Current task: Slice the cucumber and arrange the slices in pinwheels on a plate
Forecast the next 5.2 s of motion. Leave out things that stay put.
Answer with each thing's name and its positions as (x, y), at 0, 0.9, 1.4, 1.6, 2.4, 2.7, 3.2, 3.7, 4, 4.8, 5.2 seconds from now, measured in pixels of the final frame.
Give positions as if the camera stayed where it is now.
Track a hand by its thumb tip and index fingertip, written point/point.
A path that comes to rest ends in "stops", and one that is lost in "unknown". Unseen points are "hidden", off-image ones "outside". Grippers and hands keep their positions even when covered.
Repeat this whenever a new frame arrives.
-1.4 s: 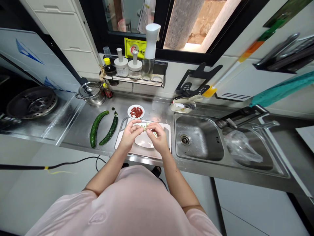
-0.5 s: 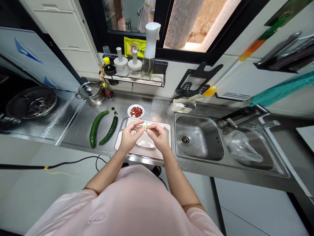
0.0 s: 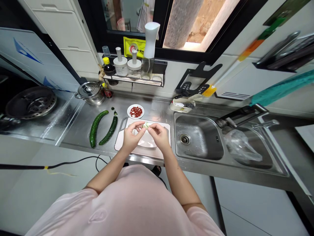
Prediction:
thin cucumber slice: (147, 126) (151, 129) (154, 132) (155, 133) stops
left hand: (145, 129)/(144, 122) (150, 130)/(147, 127) (153, 132)/(150, 130) (154, 134)/(152, 133) (154, 134)/(154, 133) stops
right hand: (148, 128)/(149, 130) (153, 129)/(152, 130) (155, 131)/(157, 133) (157, 132)/(159, 134) (159, 134)/(160, 133) (158, 134)/(160, 134) (161, 133)/(163, 134) (158, 136)/(160, 136) stops

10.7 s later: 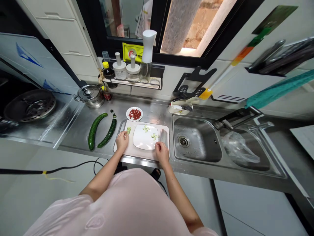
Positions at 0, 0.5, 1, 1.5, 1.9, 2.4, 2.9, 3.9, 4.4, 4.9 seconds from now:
thin cucumber slice: hidden (127, 133) (127, 132) (136, 124) (143, 125) (144, 125) (145, 127) (146, 125) (147, 126) (146, 133)
left hand: (127, 135)/(128, 132) (128, 133)/(126, 132) (127, 133)/(126, 133) (137, 124)/(135, 122) (141, 124)/(140, 122) (141, 124)/(142, 122) (143, 124)/(144, 121) (146, 126)/(143, 118) (148, 128)/(146, 119) (145, 135)/(146, 130)
right hand: (157, 145)/(156, 145) (156, 145)/(155, 145) (157, 145)/(156, 145) (153, 132)/(153, 133) (148, 125)/(146, 123) (148, 125)/(146, 126) (149, 127)/(147, 127) (148, 128)/(148, 130) (150, 129)/(149, 131) (147, 136)/(146, 137)

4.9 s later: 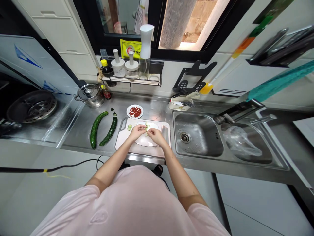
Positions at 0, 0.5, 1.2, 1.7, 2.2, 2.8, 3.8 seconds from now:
thin cucumber slice: (147, 130) (146, 140) stops
left hand: (146, 132)/(147, 127) (143, 138)/(146, 135) (144, 139)/(146, 137) stops
right hand: (148, 133)/(147, 134) (148, 140)/(148, 141) (147, 143)/(146, 141) stops

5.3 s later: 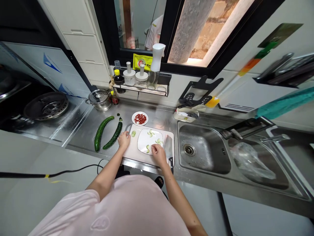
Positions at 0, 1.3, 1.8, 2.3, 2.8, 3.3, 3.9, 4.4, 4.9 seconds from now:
thin cucumber slice: (133, 135) (133, 134) (148, 141) (149, 142) (149, 143) (148, 141) (149, 141) (149, 139) (149, 144)
left hand: (129, 135)/(129, 132) (133, 134)/(133, 134) (147, 141)/(146, 139) (149, 140)/(149, 141) (149, 142)/(150, 140) (150, 144)/(149, 137) (150, 142)/(149, 135) (150, 141)/(150, 135) (148, 145)/(146, 142)
right hand: (154, 147)/(151, 148) (157, 151)/(154, 150) (151, 144)/(151, 141) (152, 143)/(151, 144) stops

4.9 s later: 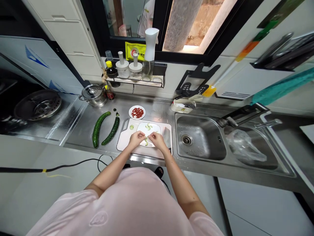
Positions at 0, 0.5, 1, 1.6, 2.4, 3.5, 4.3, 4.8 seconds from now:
left hand: (146, 138)/(144, 136) (145, 141)/(145, 141) (145, 142)/(145, 141) (146, 143)/(146, 142) stops
right hand: (149, 136)/(150, 138) (149, 141)/(150, 142) (149, 141)/(150, 142) (149, 141)/(150, 141) (148, 143)/(148, 142) (147, 144)/(149, 143) (149, 142)/(149, 142) (147, 144)/(149, 143)

